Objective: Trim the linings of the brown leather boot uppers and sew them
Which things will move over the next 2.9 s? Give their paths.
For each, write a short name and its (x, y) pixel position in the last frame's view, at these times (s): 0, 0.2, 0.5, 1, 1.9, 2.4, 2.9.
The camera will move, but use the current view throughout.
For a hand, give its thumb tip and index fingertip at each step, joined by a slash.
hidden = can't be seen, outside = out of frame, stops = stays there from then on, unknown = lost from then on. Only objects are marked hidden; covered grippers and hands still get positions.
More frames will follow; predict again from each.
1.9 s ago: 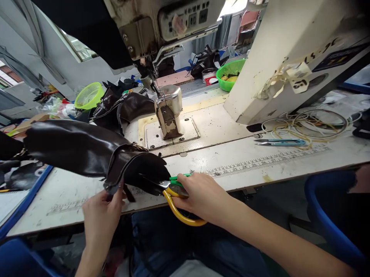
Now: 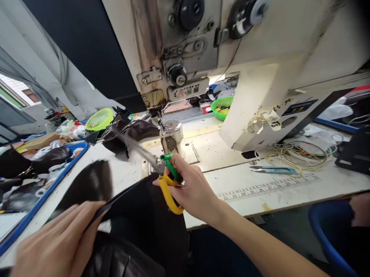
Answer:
scissors with green and yellow handles: (161, 167) (152, 203) (164, 201) (210, 208) (210, 206) (199, 208) hidden
brown leather boot upper: hidden (142, 269) (153, 258) (164, 235) (162, 237) (158, 247) (146, 253)
right hand: (164, 185)/(168, 179) (163, 218)/(166, 211) (181, 218)/(176, 209) (221, 208)/(218, 202) (217, 207)/(223, 204) (208, 212)/(216, 207) unknown

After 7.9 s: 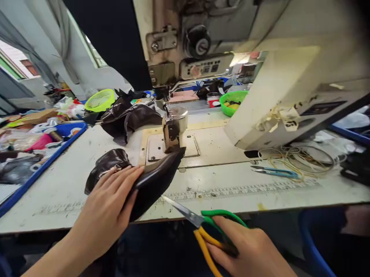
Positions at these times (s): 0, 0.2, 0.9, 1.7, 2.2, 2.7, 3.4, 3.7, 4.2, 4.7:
scissors with green and yellow handles: (198, 222) (166, 205) (199, 209) (179, 201) (170, 196) (153, 188) (180, 185) (173, 181) (174, 179) (173, 182)
brown leather boot upper: (140, 181) (156, 178) (159, 171) (156, 170) (161, 169) (161, 170) (153, 164) stops
left hand: (133, 197)/(141, 169) (151, 178)/(158, 165) (159, 188)/(160, 190) (152, 175)/(152, 181) (156, 172)/(153, 174) (156, 176)/(151, 176) (142, 183)/(147, 179) (144, 181)/(143, 185) (144, 182)/(143, 182) (145, 180)/(147, 179)
right hand: (213, 241)/(206, 227) (183, 218)/(187, 220) (214, 224)/(216, 220) (189, 218)/(198, 216) (177, 210)/(187, 208) (153, 203)/(164, 199) (189, 192)/(198, 187) (187, 186)/(191, 180) (190, 187)/(190, 175) (193, 181)/(192, 182)

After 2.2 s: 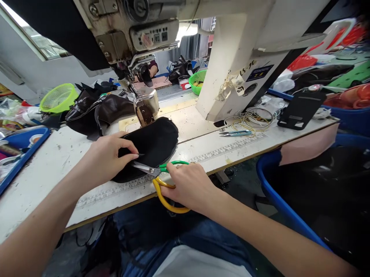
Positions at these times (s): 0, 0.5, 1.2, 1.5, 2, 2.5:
scissors with green and yellow handles: (156, 172) (139, 171) (163, 162) (157, 161) stops
brown leather boot upper: (142, 150) (141, 150) (135, 151) stops
left hand: (136, 153)/(135, 157) (136, 155)/(133, 158) (127, 169)/(132, 165) (129, 167)/(129, 171) (129, 168)/(129, 169) (129, 167)/(132, 165)
right hand: (164, 182)/(172, 178) (141, 182)/(151, 177) (172, 165)/(180, 160) (170, 161)/(172, 155) (172, 162)/(171, 151) (175, 155)/(174, 156)

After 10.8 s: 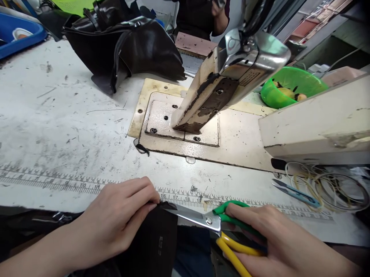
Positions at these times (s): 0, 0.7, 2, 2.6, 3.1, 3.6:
scissors with green and yellow handles: hidden (215, 213) (188, 204) (166, 196) (154, 198) (151, 192)
brown leather boot upper: (147, 248) (147, 252) (130, 268) outside outside outside
thin black strip of lining: (168, 205) (166, 203) (155, 192) (143, 181) (69, 191) hidden
left hand: (149, 200)/(155, 208) (150, 201)/(155, 208) (151, 192)/(149, 194) (143, 184)/(141, 180) (79, 166)/(85, 159) outside/(114, 245)

